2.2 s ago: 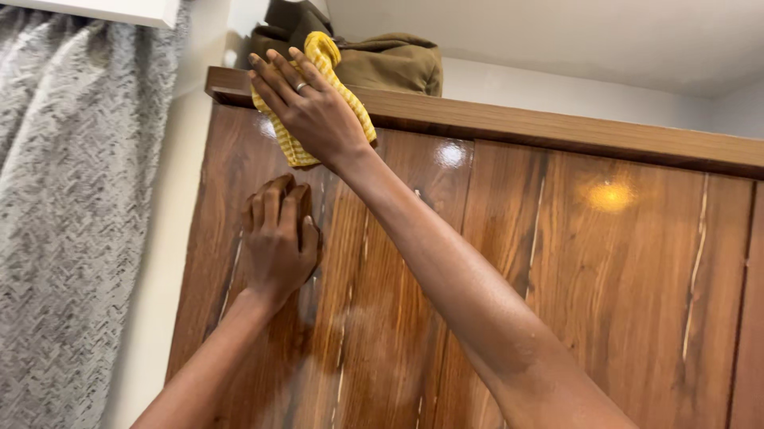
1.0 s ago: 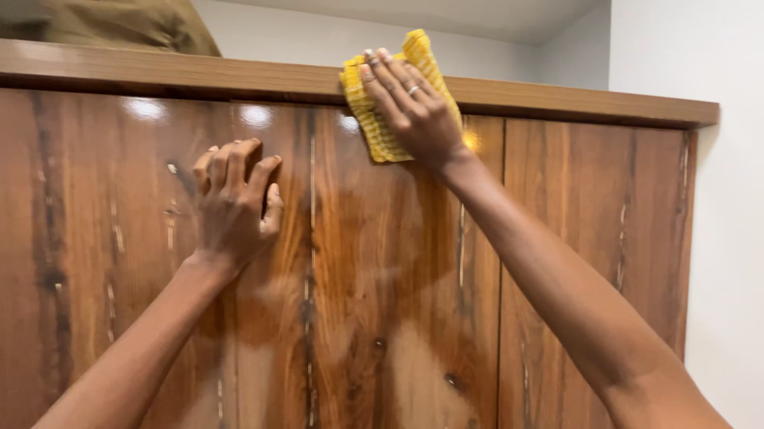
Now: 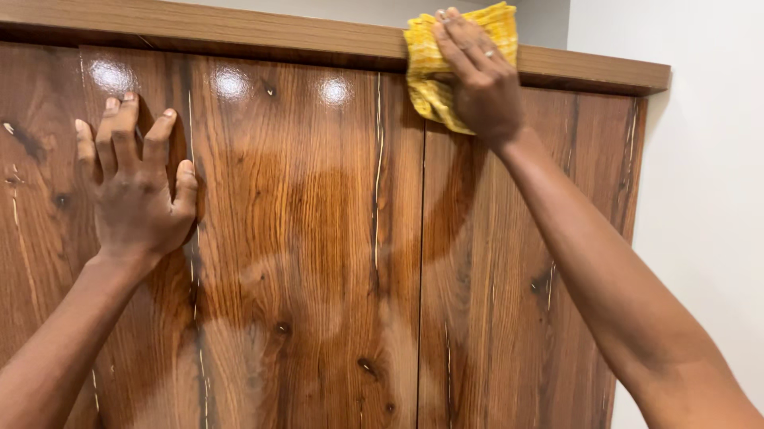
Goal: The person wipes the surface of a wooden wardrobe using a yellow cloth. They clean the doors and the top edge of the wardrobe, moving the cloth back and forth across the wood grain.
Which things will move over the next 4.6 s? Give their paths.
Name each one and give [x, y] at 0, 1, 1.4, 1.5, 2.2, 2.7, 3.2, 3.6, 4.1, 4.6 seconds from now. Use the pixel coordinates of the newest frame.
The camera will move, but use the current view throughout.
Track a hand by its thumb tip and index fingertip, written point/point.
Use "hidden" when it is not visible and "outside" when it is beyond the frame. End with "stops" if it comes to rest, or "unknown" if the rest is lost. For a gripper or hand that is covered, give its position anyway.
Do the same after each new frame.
yellow striped cloth: [460, 67] [636, 93] [576, 77] [523, 69] [155, 35] outside outside outside [11, 127] outside
left hand: [184, 168]/[163, 126] [183, 172]/[162, 126] [183, 170]/[162, 116] [185, 172]/[160, 119] [58, 207]/[33, 164] outside outside outside outside outside
right hand: [455, 50]/[438, 28] [621, 92]/[648, 53] [560, 83]/[577, 41] [509, 71]/[513, 32] [149, 39]/outside outside outside outside outside outside

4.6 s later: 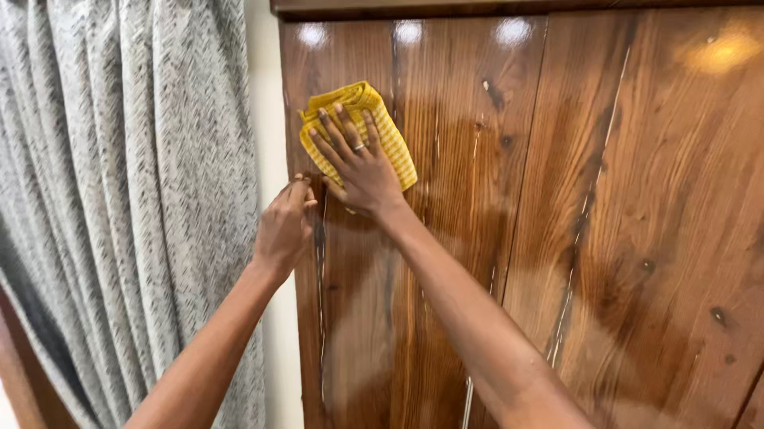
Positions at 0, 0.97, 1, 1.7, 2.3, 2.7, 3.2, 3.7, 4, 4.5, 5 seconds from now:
yellow striped cloth: [357, 143] [360, 128] [355, 135] [387, 134] [376, 176] [434, 192] [414, 224] [491, 214] [406, 208] [366, 251] [449, 275]
left hand: [301, 202]/[307, 185] [300, 198]/[290, 193] [302, 199]/[293, 188] [307, 211]/[283, 179] [313, 209]/[291, 176] [315, 206]/[302, 172] [324, 216]/[306, 177] [330, 223]/[305, 184] [320, 227]/[300, 184] [316, 248]/[290, 206] [304, 262]/[285, 221]
right hand: [316, 179]/[308, 127] [331, 150]/[316, 102] [323, 161]/[308, 113] [353, 142]/[361, 98] [350, 200]/[340, 161] [402, 203]/[412, 159] [393, 257]/[370, 223] [452, 217]/[474, 177] [372, 217]/[382, 177] [346, 277]/[326, 246] [416, 273]/[436, 244]

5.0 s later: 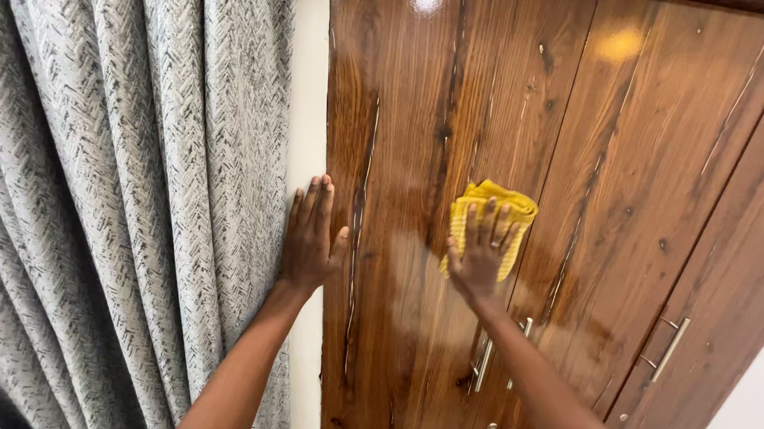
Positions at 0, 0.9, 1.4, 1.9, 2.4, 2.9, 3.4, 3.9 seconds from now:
yellow striped cloth: [489, 229] [415, 234] [549, 222] [480, 254] [538, 257] [554, 295] [576, 310] [515, 359]
left hand: [342, 228]/[327, 184] [352, 237]/[333, 195] [383, 259]/[368, 220] [389, 274]/[376, 237] [398, 298]/[383, 263] [422, 319]/[398, 286] [428, 331]/[403, 297] [436, 361]/[418, 327]
right hand: [450, 231]/[477, 201] [394, 263]/[383, 228] [522, 235]/[535, 204] [450, 272]/[457, 245] [512, 282]/[515, 253] [527, 311]/[536, 286] [562, 331]/[567, 302] [513, 379]/[512, 353]

